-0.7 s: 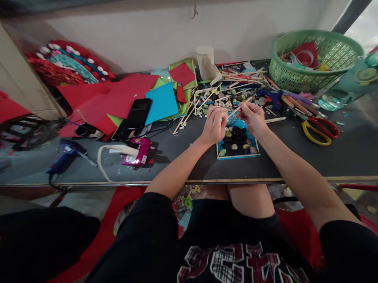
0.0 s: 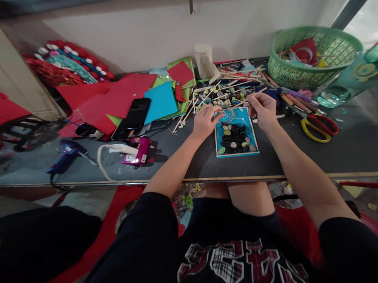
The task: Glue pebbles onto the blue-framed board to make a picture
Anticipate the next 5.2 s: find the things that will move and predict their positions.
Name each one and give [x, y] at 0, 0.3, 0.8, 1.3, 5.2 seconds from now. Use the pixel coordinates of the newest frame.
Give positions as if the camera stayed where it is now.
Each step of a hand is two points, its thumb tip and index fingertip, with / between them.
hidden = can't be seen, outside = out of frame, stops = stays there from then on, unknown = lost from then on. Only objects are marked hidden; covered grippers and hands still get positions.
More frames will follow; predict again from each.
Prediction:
thin wooden stick: [246, 101] [245, 106] [241, 104] [232, 106] [230, 108]
left hand: [223, 113]/[220, 112] [221, 109]/[215, 114] [221, 111]/[222, 104] [220, 109]/[218, 111] [135, 106]/[141, 108]
right hand: [251, 96]/[248, 100] [249, 97]/[248, 106] [244, 101]/[242, 102] [242, 101]/[243, 104] [235, 113]/[232, 113]

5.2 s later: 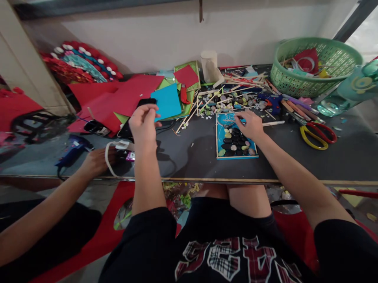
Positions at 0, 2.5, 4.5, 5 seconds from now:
left hand: [141, 107]/[146, 109] [223, 124]/[219, 117] unknown
right hand: [236, 117]/[233, 117] [223, 122]/[217, 127] [233, 123]/[236, 125] [234, 120]/[236, 123]

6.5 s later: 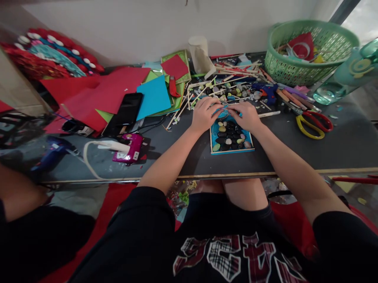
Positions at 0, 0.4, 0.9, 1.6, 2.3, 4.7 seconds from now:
left hand: [224, 110]/[223, 107] [223, 111]/[225, 109] [224, 109]/[223, 107] [222, 110]/[225, 108] [217, 106]/[216, 109] [211, 96]/[214, 92]

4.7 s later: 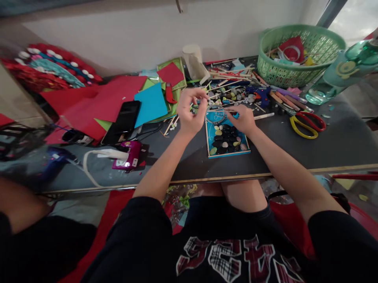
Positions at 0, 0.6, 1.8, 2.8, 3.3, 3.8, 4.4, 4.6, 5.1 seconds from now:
left hand: [205, 103]/[208, 98] [214, 112]/[216, 111] unknown

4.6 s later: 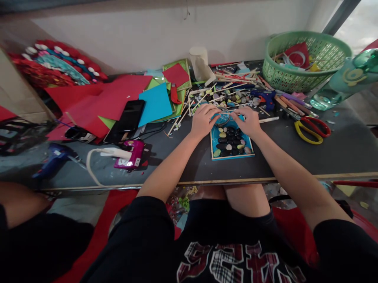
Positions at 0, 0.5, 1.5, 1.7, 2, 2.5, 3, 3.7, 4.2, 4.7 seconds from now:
right hand: [230, 113]/[229, 116] [228, 114]/[227, 115] [225, 117]/[227, 122] [225, 117]/[227, 121] [226, 116]/[229, 126] [227, 116]/[224, 117] stops

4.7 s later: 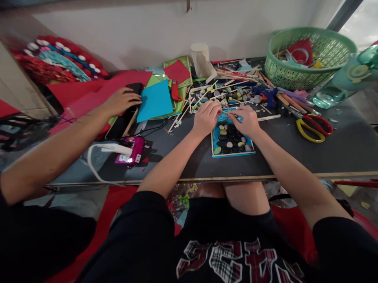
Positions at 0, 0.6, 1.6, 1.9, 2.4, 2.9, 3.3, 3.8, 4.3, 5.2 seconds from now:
left hand: [220, 111]/[221, 111] [220, 111]/[222, 113] [218, 112]/[218, 117] [222, 113]/[222, 112] [221, 113]/[221, 114] [219, 113]/[221, 117] [219, 115]/[219, 117] [207, 106]/[210, 99] [220, 111]/[219, 111] [217, 112]/[219, 115]
right hand: [227, 114]/[226, 117] [227, 114]/[225, 117] [226, 113]/[230, 125] [227, 112]/[229, 122] [226, 113]/[227, 121] [227, 112]/[226, 119] [232, 107]/[230, 115] [235, 106]/[231, 107] [228, 113]/[226, 117] [228, 114]/[226, 120]

